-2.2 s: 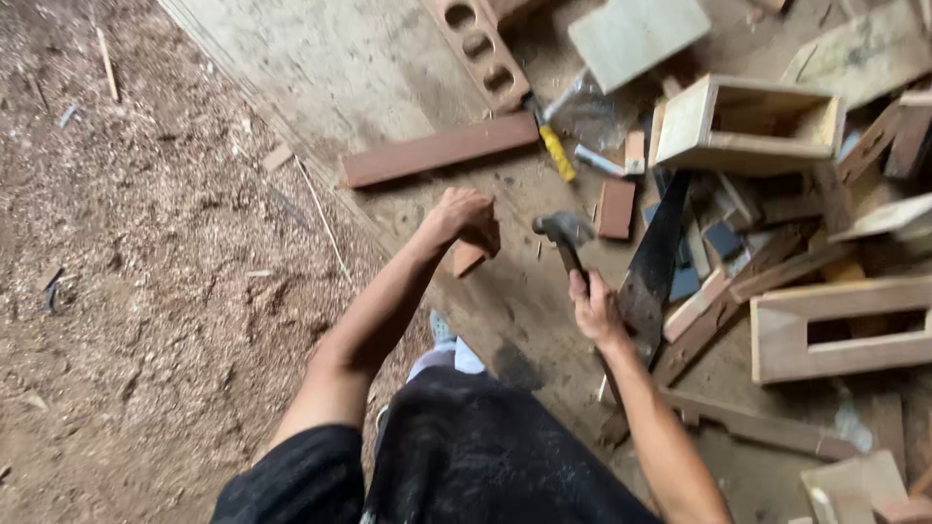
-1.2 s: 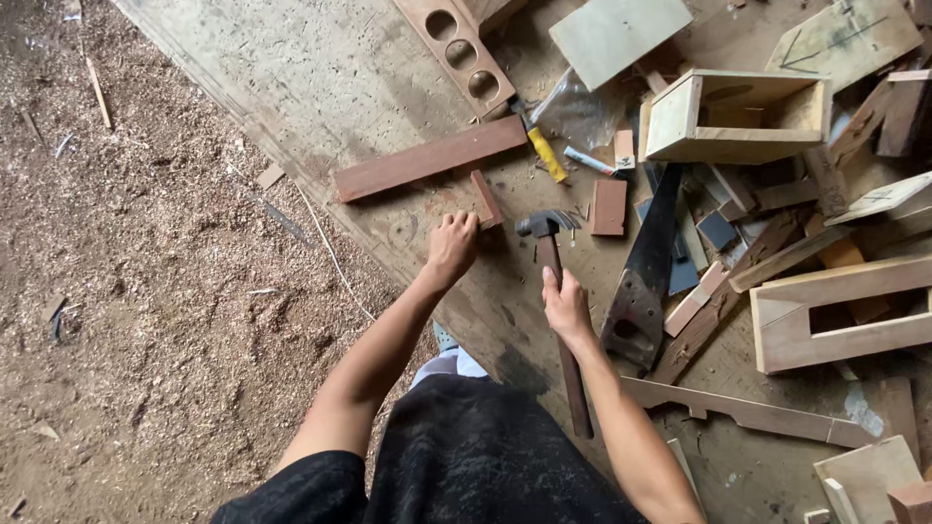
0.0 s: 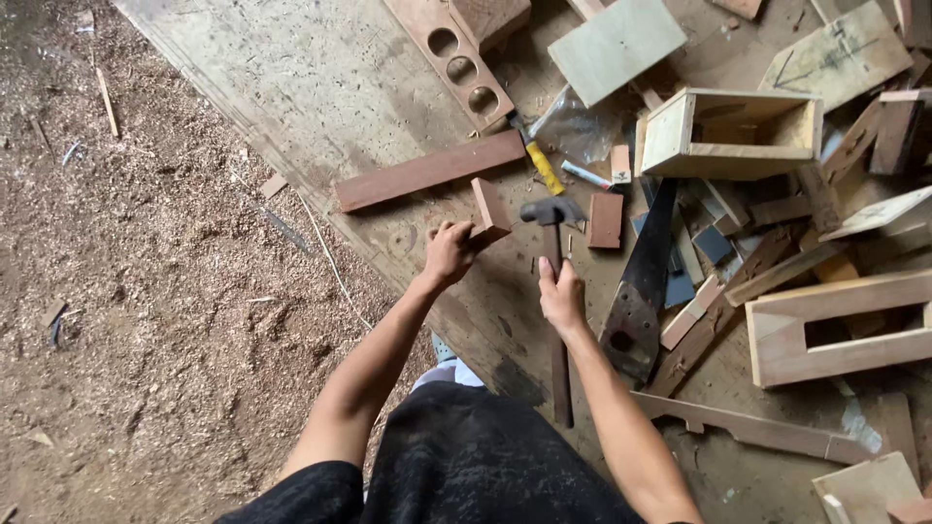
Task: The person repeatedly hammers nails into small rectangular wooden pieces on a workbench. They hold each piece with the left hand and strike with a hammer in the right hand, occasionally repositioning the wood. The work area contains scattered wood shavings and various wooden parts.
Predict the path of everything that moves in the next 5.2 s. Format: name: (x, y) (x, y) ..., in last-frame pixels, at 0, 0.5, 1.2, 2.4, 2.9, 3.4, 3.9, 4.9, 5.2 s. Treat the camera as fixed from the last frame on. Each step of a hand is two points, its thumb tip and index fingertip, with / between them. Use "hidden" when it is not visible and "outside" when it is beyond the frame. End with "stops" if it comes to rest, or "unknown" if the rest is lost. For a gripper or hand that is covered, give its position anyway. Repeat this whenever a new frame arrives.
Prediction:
claw hammer with wooden handle: (555, 277) (533, 256) (558, 284) (560, 307) (588, 306) (590, 285) (591, 284) (584, 292) (570, 298)
small L-shaped joined wooden piece: (488, 217) (493, 223) (486, 210) (470, 229) (469, 232) (473, 235) (471, 236) (473, 237) (463, 213)
left hand: (481, 241)/(470, 239) (496, 255)/(500, 235) (496, 210)/(497, 216) (494, 254)/(491, 213) (488, 260)/(496, 228) (494, 262)/(499, 236) (484, 252)/(501, 230) (493, 263)/(500, 237) (457, 212)/(463, 222)
right hand: (541, 257)/(548, 272) (511, 237)/(524, 237) (547, 267)/(555, 274) (549, 285)/(550, 303) (564, 308)/(578, 287) (571, 285)/(561, 273) (569, 281)/(563, 273) (560, 297)/(564, 275) (549, 289)/(558, 299)

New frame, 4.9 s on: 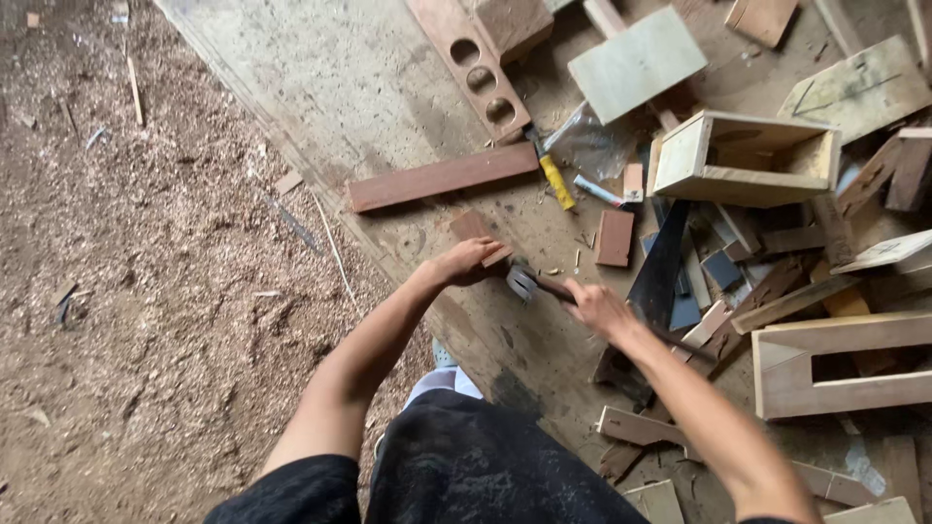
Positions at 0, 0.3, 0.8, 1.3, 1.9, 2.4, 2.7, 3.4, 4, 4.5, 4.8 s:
claw hammer with wooden handle: (585, 304) (572, 309) (556, 308) (554, 314) (565, 284) (571, 276) (575, 294) (553, 299) (551, 309) (541, 302) (532, 294)
small L-shaped joined wooden piece: (481, 240) (473, 215) (468, 215) (473, 199) (479, 199) (475, 202) (479, 209) (488, 229) (482, 236) (477, 218) (478, 218)
left hand: (498, 267)/(507, 242) (467, 214)/(472, 224) (479, 211)/(480, 214) (491, 196)/(480, 200) (491, 195)/(483, 199) (485, 204)/(484, 209) (483, 210)/(470, 198) (482, 268)/(493, 211) (506, 256)/(481, 212) (495, 218)/(478, 209) (496, 222)/(479, 207)
right hand: (562, 307)/(568, 286) (552, 298)/(560, 309) (543, 289)/(546, 299) (549, 288)/(547, 291) (551, 277)/(557, 262) (552, 263)/(570, 249) (561, 269)/(565, 283) (546, 272)/(548, 286) (542, 285)/(545, 300) (532, 284)/(535, 293) (523, 279)/(528, 289)

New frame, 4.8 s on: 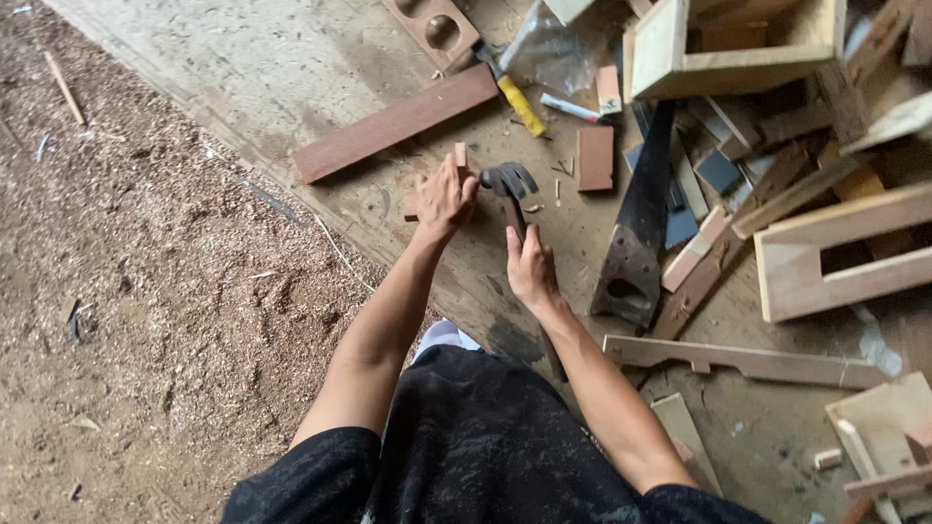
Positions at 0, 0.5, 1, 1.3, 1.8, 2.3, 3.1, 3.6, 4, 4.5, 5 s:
claw hammer with wooden handle: (524, 247) (519, 249) (524, 252) (518, 254) (531, 251) (540, 257) (523, 233) (498, 184) (491, 180) stops
small L-shaped joined wooden piece: (454, 178) (455, 175) (456, 179) (457, 177) (445, 175) (425, 163) (417, 152) (439, 160) stops
left hand: (474, 178)/(454, 165) (474, 170)/(456, 165) (474, 170)/(455, 169) (475, 168)/(456, 169) (461, 171)/(448, 148) (423, 128)/(419, 136) (416, 110)/(420, 146) (456, 130)/(440, 166) (458, 136)/(447, 157) (461, 140)/(448, 165) (455, 139)/(445, 155)
right hand: (512, 234)/(520, 243) (510, 236)/(518, 242) (509, 235)/(524, 231) (504, 238)/(515, 241) (520, 231)/(530, 239) (527, 237)/(532, 250) (506, 217)/(515, 226) (468, 190)/(483, 176) (462, 191)/(468, 182) stops

